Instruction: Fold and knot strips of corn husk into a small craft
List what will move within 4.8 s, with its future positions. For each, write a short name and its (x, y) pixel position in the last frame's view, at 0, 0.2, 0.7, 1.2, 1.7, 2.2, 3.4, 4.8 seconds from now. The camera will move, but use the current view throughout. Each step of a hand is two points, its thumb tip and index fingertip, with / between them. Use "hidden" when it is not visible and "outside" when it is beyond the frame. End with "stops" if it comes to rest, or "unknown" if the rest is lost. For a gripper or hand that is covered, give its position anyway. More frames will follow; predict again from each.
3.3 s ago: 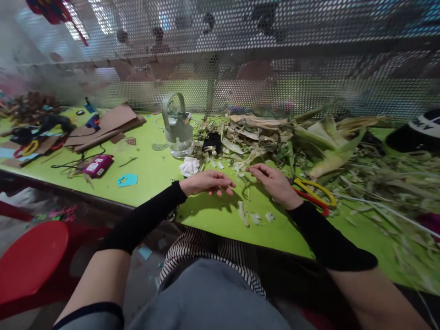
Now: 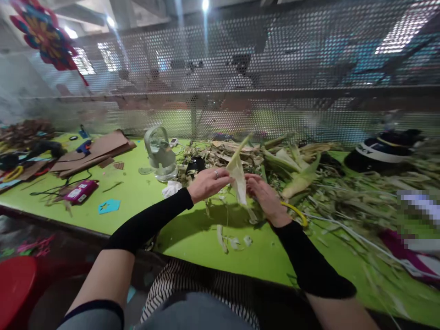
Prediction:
pale corn husk leaf: (237, 172) (243, 183) (236, 188) (238, 186) (236, 186) (247, 182) (218, 154) hidden
narrow corn husk strip: hidden hidden hidden hidden hidden hidden (279, 179) (282, 198)
left hand: (228, 179)/(231, 182) (233, 188)/(236, 190) (232, 182)/(233, 174) (232, 184)/(228, 186) (230, 192)/(226, 193) (239, 184)/(234, 186) (214, 162)/(215, 164) unknown
right hand: (246, 176)/(242, 179) (238, 179)/(240, 186) (238, 182)/(240, 191) (235, 185)/(238, 189) (230, 188)/(235, 194) (239, 182)/(245, 188) (283, 165)/(285, 171) (275, 172)/(275, 182)

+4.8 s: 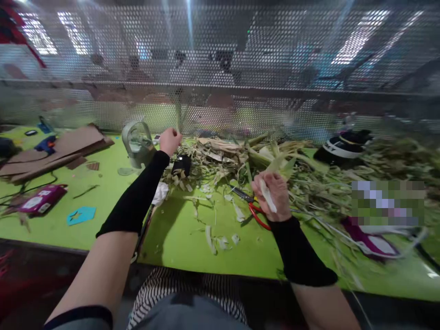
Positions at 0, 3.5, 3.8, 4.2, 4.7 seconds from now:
pale corn husk leaf: hidden (225, 176) (226, 176) (224, 167) (230, 183)
red and yellow scissors: (253, 205) (258, 208) (258, 208) (267, 206) (268, 204)
right hand: (261, 170)/(260, 179) (247, 217)/(257, 214) (245, 216)/(258, 215) (263, 209)/(267, 210) (234, 171)/(236, 173)

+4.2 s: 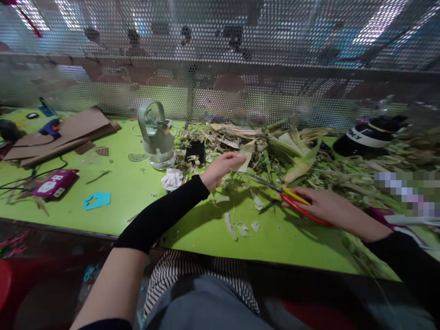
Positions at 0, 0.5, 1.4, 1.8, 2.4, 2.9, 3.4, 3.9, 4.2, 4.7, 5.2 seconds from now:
pale corn husk leaf: (247, 155) (253, 172) (237, 185) (232, 177) (241, 183) (234, 186) (236, 183) (232, 186) (233, 187) (232, 187) (229, 185)
left hand: (247, 157)/(239, 163) (262, 176)/(246, 178) (237, 170)/(232, 177) (234, 169)/(232, 174) (235, 168)/(234, 173) (237, 172)/(234, 174) (237, 168)/(234, 174) (238, 170)/(233, 174) (236, 171)/(235, 174) (238, 171)/(235, 177) (233, 171)/(231, 177)
right hand: (285, 200)/(287, 200) (259, 159)/(259, 161) (237, 171)/(236, 170) (238, 172)/(233, 172) (237, 171)/(235, 169) (238, 170)/(238, 173) (240, 166)/(236, 169) (237, 170)/(236, 171) (239, 171)/(237, 172) (239, 170)/(238, 172) (238, 173)/(233, 172)

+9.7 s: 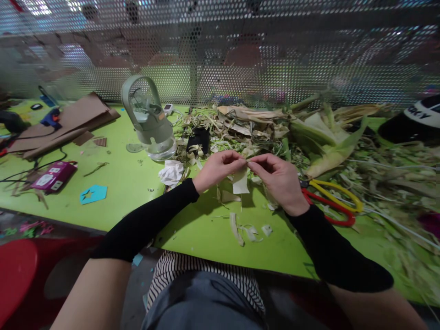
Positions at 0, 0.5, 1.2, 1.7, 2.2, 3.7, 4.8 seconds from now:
pale corn husk leaf: (241, 181) (242, 179) (241, 174) (241, 172) (243, 177) (240, 170) (243, 173)

